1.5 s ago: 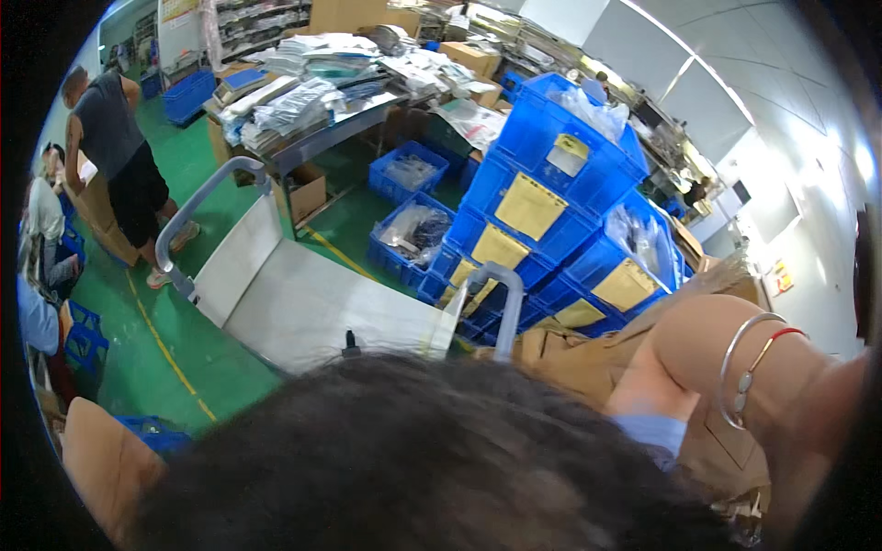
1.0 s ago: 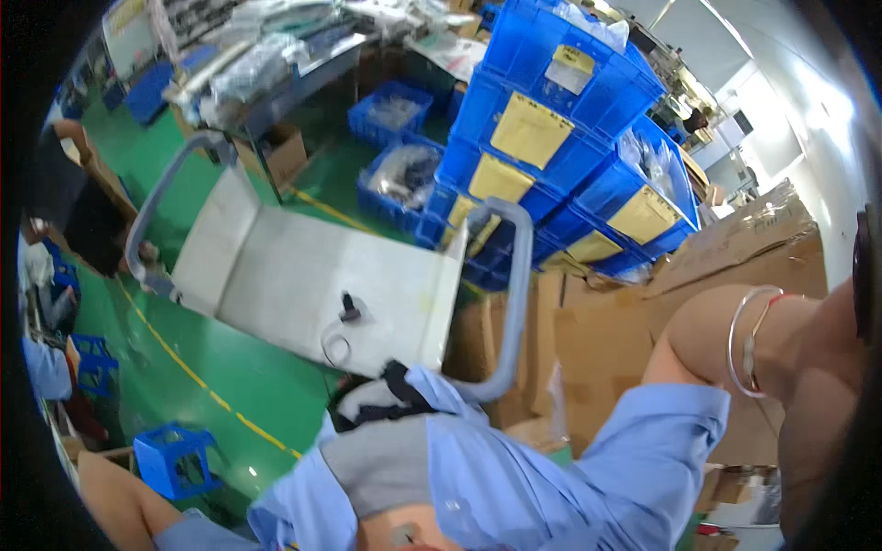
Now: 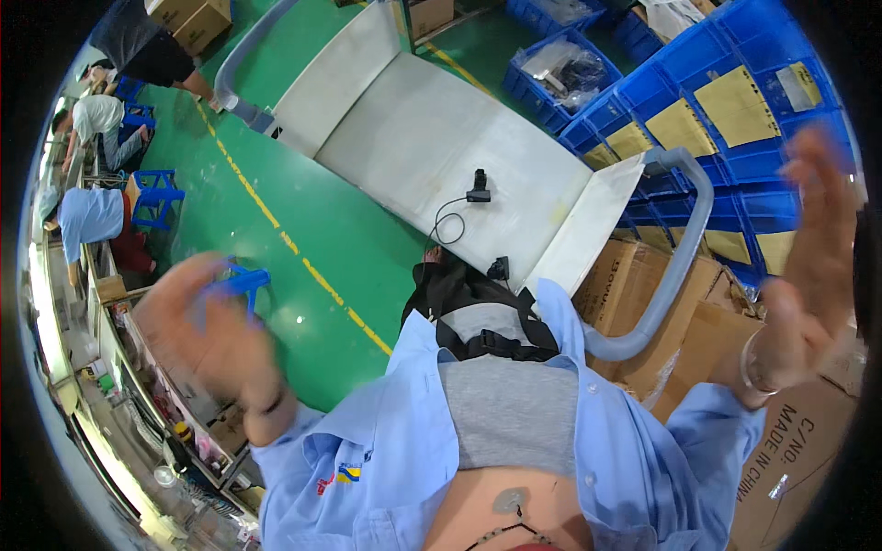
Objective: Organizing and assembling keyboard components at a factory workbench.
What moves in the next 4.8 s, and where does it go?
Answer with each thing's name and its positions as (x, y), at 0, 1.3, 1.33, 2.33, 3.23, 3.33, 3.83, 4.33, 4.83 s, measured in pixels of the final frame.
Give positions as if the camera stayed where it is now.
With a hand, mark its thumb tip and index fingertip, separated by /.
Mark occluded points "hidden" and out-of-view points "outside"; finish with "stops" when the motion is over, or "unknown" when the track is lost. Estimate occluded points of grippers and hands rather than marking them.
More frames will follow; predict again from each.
black strap-on camera with cable: (478, 187) (419, 202) (421, 202) (347, 282) (338, 336) (328, 337) (323, 340) stops
left hand: (210, 290)/(190, 266) (418, 220)/(415, 225) (411, 221)/(409, 226) (343, 331)/(348, 341) (338, 376)/(344, 384) (334, 377)/(340, 385) stops

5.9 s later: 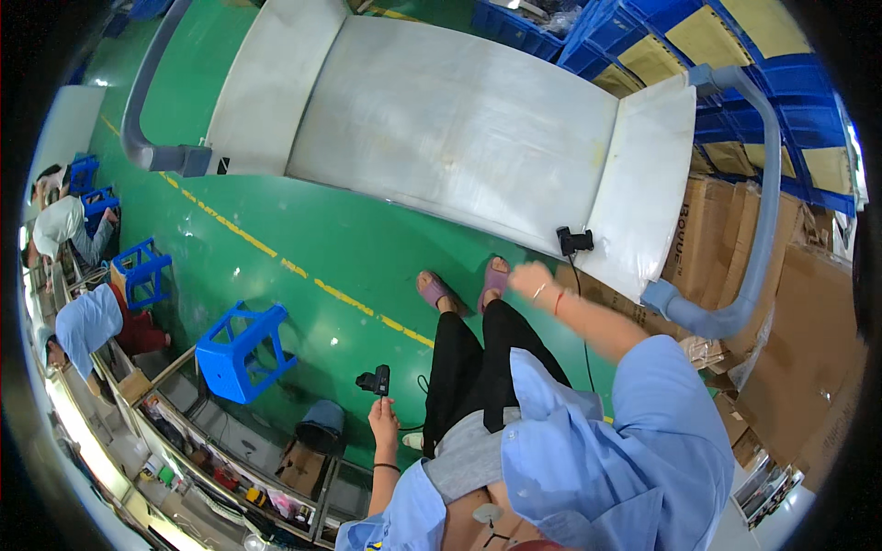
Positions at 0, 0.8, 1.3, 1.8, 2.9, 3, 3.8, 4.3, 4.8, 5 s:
black strap-on camera with cable: (375, 380) (352, 370) (291, 444) (290, 493) (272, 526) (268, 524) (156, 444) (160, 475) (162, 505) (168, 509)
black strap-on camera with cable: (573, 241) (565, 230) (499, 290) (288, 536) (199, 528) (194, 525) (118, 444) (121, 474) (134, 512) (143, 513)
left hand: (384, 397)/(393, 403) (357, 396)/(368, 398) (316, 471)/(312, 443) (344, 471)/(317, 462) (240, 489)/(240, 494) (236, 485)/(236, 491) (141, 415)/(146, 411) (138, 451)/(141, 445) (142, 493)/(142, 492) (141, 493)/(138, 493)
right hand: (519, 285)/(521, 283) (541, 241)/(562, 238) (500, 295)/(514, 259) (352, 442)/(305, 455) (201, 478)/(192, 492) (196, 474)/(187, 489) (146, 407)/(141, 420) (141, 444)/(141, 467) (149, 495)/(144, 519) (141, 517)/(129, 511)

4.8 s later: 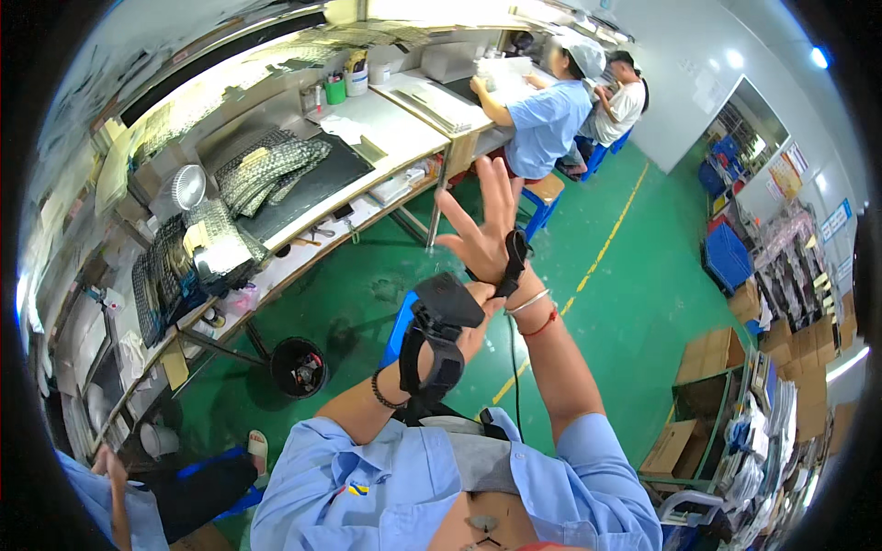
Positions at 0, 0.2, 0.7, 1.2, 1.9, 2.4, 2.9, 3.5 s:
black strap-on camera with cable: (441, 320) (422, 320) (356, 294) (363, 280) (380, 319) (376, 321) (340, 318) hidden
black strap-on camera with cable: (513, 262) (488, 273) (425, 281) hidden hidden hidden hidden hidden
left hand: (499, 302)/(494, 294) (506, 313)/(504, 288) (429, 287)/(429, 299) (424, 309)/(428, 307) (376, 360)/(365, 342) (359, 321)/(303, 287) (274, 206)/(208, 227) (351, 427)/(356, 408)
right hand: (443, 237)/(439, 191) (434, 164)/(459, 122) (417, 158)/(408, 146) (392, 234)/(376, 222) (375, 343)/(374, 296) (368, 350)/(369, 320) (341, 344)/(345, 327) (460, 414)/(444, 406)

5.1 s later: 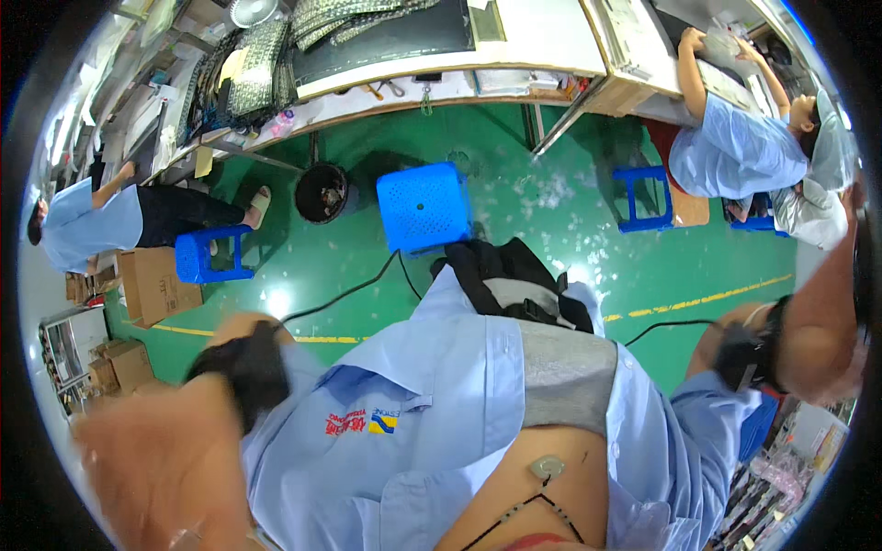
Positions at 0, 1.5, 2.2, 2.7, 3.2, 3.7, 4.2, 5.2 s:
blue plastic stool: (423, 208) (384, 230) (365, 218) (366, 245) hidden hidden hidden hidden
stack of silver keyboard sheets with yellow tabs: (255, 72) (255, 72) (255, 72) (255, 72) (255, 72) (255, 72) (255, 72) (291, 62)
left hand: (306, 503)/(316, 426) (435, 218)/(435, 232) (389, 195)/(391, 197) (380, 186)/(382, 186) (367, 213)/(365, 213) (236, 138)/(225, 137) (229, 97)/(218, 95) (273, 73)/(255, 100)
right hand: (770, 379)/(791, 324) (694, 36)/(689, 29) (695, 9)/(694, 6) (585, 7)/(589, 7) (474, 37)/(472, 39) (384, 52)/(378, 53) (299, 52)/(287, 48) (290, 56)/(310, 48)

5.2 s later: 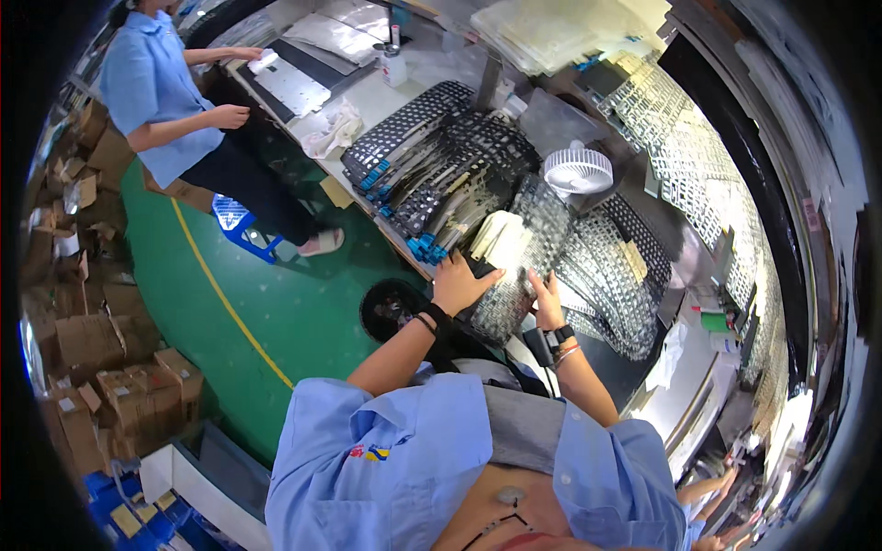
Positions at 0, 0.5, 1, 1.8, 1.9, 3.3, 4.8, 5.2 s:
stack of black keyboard sheets with blue tabs: (434, 168) (434, 168) (447, 181) (469, 199) (467, 197) (432, 175) (454, 186) (440, 175)
left hand: (502, 277)/(453, 250) (461, 265)/(443, 247) (420, 127)/(390, 107) (465, 181)/(448, 148) (462, 180)/(446, 146) (426, 168)/(421, 135) (449, 155)/(450, 168) (447, 137)/(448, 141)
right hand: (529, 273)/(542, 266) (528, 268)/(546, 258) (547, 259)/(581, 261) (484, 225)/(493, 226) (483, 223)/(491, 224) (453, 189)/(441, 189) (475, 177)/(484, 175) (475, 158)/(490, 168)

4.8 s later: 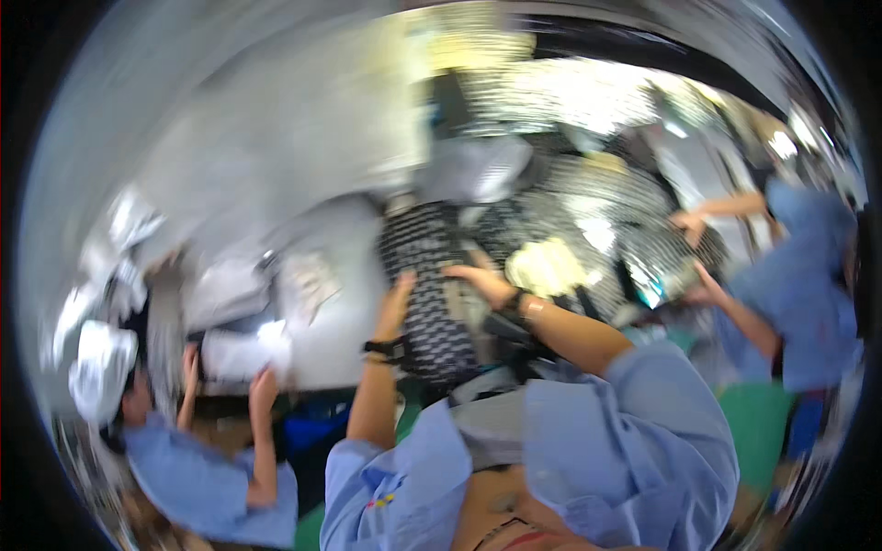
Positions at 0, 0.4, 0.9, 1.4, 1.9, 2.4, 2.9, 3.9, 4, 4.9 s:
stack of black keyboard sheets with blue tabs: (434, 289) (421, 292) (424, 288) (421, 281) (425, 280) (451, 285) (479, 300) (537, 297) stops
stack of black keyboard sheets with blue tabs: (668, 262) (668, 262) (668, 262) (668, 262) (668, 262) (668, 262) (668, 262) (668, 262) (668, 262) (656, 278)
left hand: (405, 278)/(412, 279) (384, 266)/(384, 264) (387, 276)/(388, 265) (391, 278)/(380, 264) (384, 297)/(370, 285) (370, 343)/(346, 317) (398, 369)/(380, 344) (680, 333)/(667, 322) (687, 327)/(672, 318) (659, 286)/(638, 292)
right hand: (444, 272)/(443, 258) (423, 258)/(434, 243) (413, 272)/(443, 256) (422, 262)/(447, 243) (421, 260)/(451, 240) (455, 295)/(473, 252) (471, 378)/(464, 304) (710, 257)/(697, 224) (709, 246)/(695, 216) (667, 257)/(650, 244)

